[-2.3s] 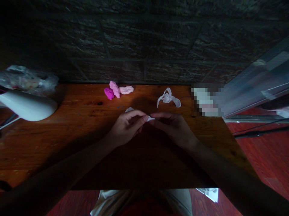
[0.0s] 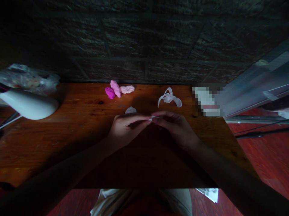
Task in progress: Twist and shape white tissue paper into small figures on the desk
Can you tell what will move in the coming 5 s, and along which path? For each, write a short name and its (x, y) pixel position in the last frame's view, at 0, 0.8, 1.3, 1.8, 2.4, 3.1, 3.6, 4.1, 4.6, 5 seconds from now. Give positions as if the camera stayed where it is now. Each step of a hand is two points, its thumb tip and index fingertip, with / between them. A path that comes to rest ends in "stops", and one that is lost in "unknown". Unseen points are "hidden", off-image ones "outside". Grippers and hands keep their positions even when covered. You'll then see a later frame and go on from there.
small white tissue piece: (150, 119) (150, 113) (149, 115) hidden hidden hidden (148, 119) (148, 115) (147, 118) (147, 114)
left hand: (149, 123)/(152, 119) (150, 118)/(150, 117) (150, 118)/(149, 114) (150, 117)/(151, 113) (148, 116)/(149, 115) (151, 118)/(148, 113) (150, 116)/(147, 114) (151, 118)/(149, 113) (150, 118)/(148, 117) (152, 120)/(151, 122)

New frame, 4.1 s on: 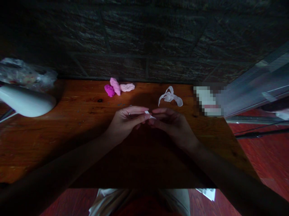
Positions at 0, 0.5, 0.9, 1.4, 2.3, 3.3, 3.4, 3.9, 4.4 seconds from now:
small white tissue piece: (149, 114) (148, 117) (148, 113) (148, 115) (146, 112) (148, 117) (149, 120) (149, 120) (159, 121)
left hand: (151, 117)/(149, 111) (151, 117)/(149, 115) (153, 119)/(152, 121) (150, 117)/(149, 119) (151, 117)/(151, 119) (151, 117)/(149, 121) (151, 116)/(150, 119) (151, 116)/(152, 120) (151, 118)/(153, 119)
right hand: (151, 122)/(152, 113) (152, 123)/(150, 119) (152, 121)/(153, 113) (152, 122)/(153, 113) (152, 120)/(151, 114) (148, 123)/(146, 123) stops

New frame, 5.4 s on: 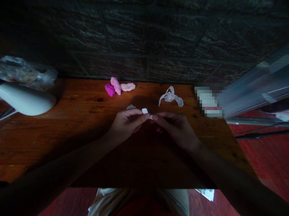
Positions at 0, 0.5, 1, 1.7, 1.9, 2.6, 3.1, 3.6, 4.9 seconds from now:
small white tissue piece: (146, 112) (146, 112) (148, 111) (148, 112) (149, 112) (153, 122) (151, 126) (152, 121) (153, 123)
left hand: (150, 117)/(149, 120) (151, 116)/(150, 121) (151, 118)/(151, 120) (150, 116)/(148, 115) (151, 117)/(149, 118) (153, 123)/(153, 122) (154, 122)/(153, 126) (153, 122)/(154, 124) (152, 121)/(153, 122)

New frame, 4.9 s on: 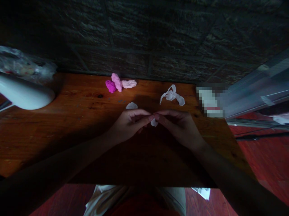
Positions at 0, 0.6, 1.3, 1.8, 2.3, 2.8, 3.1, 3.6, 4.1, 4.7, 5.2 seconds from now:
small white tissue piece: (154, 122) (154, 122) (154, 123) (155, 119) (153, 117) (156, 115) stops
left hand: (154, 119)/(154, 121) (155, 118)/(154, 119) (154, 121)/(154, 117) (153, 120)/(154, 116) (154, 122)/(154, 115) (154, 120)/(154, 118) (153, 119)/(154, 117) (153, 119)/(154, 115) stops
right hand: (155, 118)/(151, 117) (155, 120)/(151, 115) (155, 119)/(152, 115) (158, 115)/(154, 112) (154, 122)/(153, 113) (155, 120)/(155, 112) (155, 120)/(155, 112) (155, 119)/(155, 114) (155, 120)/(155, 113) (154, 120)/(153, 114) (155, 119)/(156, 113)

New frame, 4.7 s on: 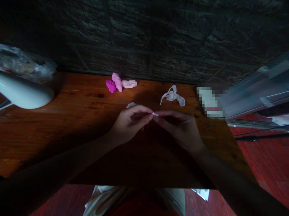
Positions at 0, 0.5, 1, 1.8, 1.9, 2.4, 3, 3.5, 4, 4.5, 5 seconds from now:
right hand: (155, 121)/(154, 115) (155, 120)/(156, 114) (156, 120)/(156, 112) (158, 116)/(157, 111) (159, 116)/(158, 110) (158, 116)/(157, 109) (156, 120)/(156, 115) (155, 122)/(152, 116) (155, 121)/(154, 115) (154, 123)/(152, 116) (156, 119)/(154, 115)

